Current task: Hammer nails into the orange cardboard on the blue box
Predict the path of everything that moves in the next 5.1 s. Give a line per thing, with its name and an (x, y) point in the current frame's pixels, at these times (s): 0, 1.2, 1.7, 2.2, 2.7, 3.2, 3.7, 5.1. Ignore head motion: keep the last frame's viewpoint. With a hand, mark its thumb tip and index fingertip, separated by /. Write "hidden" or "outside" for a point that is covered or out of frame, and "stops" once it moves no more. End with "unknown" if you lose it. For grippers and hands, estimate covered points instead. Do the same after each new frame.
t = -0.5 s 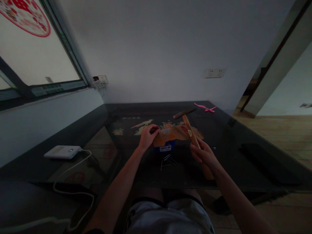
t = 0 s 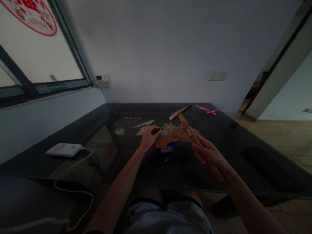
wooden-handled hammer: (195, 138) (185, 139) (185, 136) (185, 137) (186, 137) (181, 138) (185, 139) (189, 157)
right hand: (192, 145)/(188, 134) (184, 149)/(177, 138) (184, 148)/(177, 135) unknown

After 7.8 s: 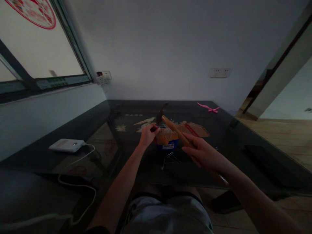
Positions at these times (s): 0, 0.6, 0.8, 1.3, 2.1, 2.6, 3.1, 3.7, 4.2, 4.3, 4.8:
wooden-handled hammer: hidden (183, 137) (188, 136) (190, 138) (189, 139) (189, 139) (189, 140) (183, 137) (182, 139) (181, 139) (183, 137)

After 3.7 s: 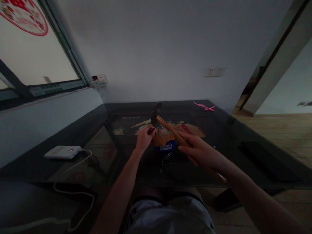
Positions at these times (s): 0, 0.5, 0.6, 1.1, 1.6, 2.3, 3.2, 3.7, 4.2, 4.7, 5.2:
wooden-handled hammer: (178, 137) (177, 139) (177, 139) (179, 138) (177, 140) (178, 139) (186, 136) (183, 137) (181, 137) (178, 137) (177, 138)
right hand: (178, 149)/(171, 136) (177, 150)/(171, 140) (177, 150)/(171, 141) (179, 150)/(172, 138) (178, 150)/(171, 141) (178, 150)/(172, 142) (186, 147)/(180, 132) (183, 148)/(175, 135) (181, 149)/(174, 142) (178, 149)/(171, 140) (177, 150)/(170, 140)

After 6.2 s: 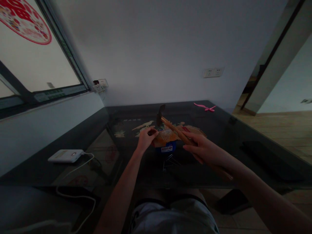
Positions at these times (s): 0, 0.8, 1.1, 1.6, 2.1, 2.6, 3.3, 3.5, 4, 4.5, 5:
wooden-handled hammer: (183, 137) (184, 137) (185, 138) (194, 135) (198, 136) (200, 135) (196, 138) (196, 138) (195, 138) (194, 139) (187, 138)
thin metal nail: hidden hidden hidden hidden hidden (163, 160) (157, 131) (161, 123) (161, 129) (162, 131) (161, 133)
left hand: (158, 133)/(157, 133) (160, 132)/(159, 132) (160, 132)/(159, 132) (156, 132)/(155, 128) (165, 168)/(165, 165) (161, 161)/(162, 162) (158, 134)/(159, 131) (160, 125)/(161, 120) (161, 130)/(163, 126) (161, 131)/(162, 128) (161, 132)/(161, 130)
right hand: (183, 147)/(175, 136) (183, 149)/(175, 138) (184, 149)/(177, 136) (195, 145)/(190, 133) (201, 146)/(195, 138) (202, 145)/(198, 139) (197, 146)/(193, 138) (197, 146)/(193, 137) (196, 146)/(192, 138) (194, 146)/(189, 136) (187, 147)/(178, 138)

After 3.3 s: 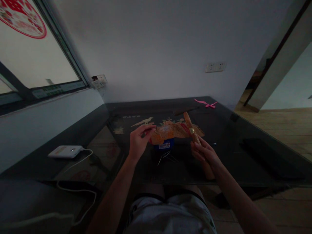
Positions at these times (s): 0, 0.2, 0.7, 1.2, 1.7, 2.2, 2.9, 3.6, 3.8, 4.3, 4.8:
wooden-handled hammer: (194, 135) (193, 136) (193, 136) (192, 137) (183, 136) (185, 134) (200, 138) (212, 154) (209, 155) stops
thin metal nail: (154, 128) (159, 120) (159, 126) (160, 129) stops
thin metal nail: (159, 161) (159, 161) (159, 161) (159, 161) (159, 161) (159, 161) (159, 161) (158, 162) (156, 162) stops
left hand: (154, 131)/(155, 128) (158, 122)/(158, 117) (158, 127)/(160, 123) (159, 128)/(160, 125) (159, 129)/(159, 127) (159, 129)/(159, 127) (156, 129)/(155, 124) (152, 163)/(153, 164) (149, 163)/(149, 163) (148, 163)/(149, 165) (150, 161)/(150, 161)
right hand: (194, 143)/(191, 135) (194, 143)/(190, 135) (193, 144)/(190, 135) (191, 144)/(186, 133) (184, 145)/(175, 135) (184, 145)/(176, 131) (201, 151)/(196, 137) (215, 170)/(211, 154) (213, 171)/(208, 156) (214, 174)/(207, 158) (214, 174)/(209, 157)

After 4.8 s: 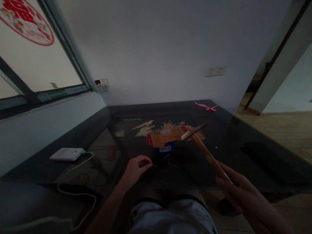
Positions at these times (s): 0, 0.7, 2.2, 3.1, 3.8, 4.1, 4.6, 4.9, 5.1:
wooden-handled hammer: (211, 159) (205, 155) (187, 134) (187, 136) (188, 138) (187, 140) stops
thin metal nail: (154, 166) (162, 127) (162, 130) stops
left hand: (151, 164)/(151, 165) (162, 126)/(161, 123) (162, 131)/(162, 130) (162, 132)/(162, 131) stops
right hand: (215, 178)/(210, 160) (206, 168)/(202, 154) (185, 144)/(180, 129) (186, 147)/(180, 132) (187, 150)/(181, 135) (186, 150)/(181, 137) stops

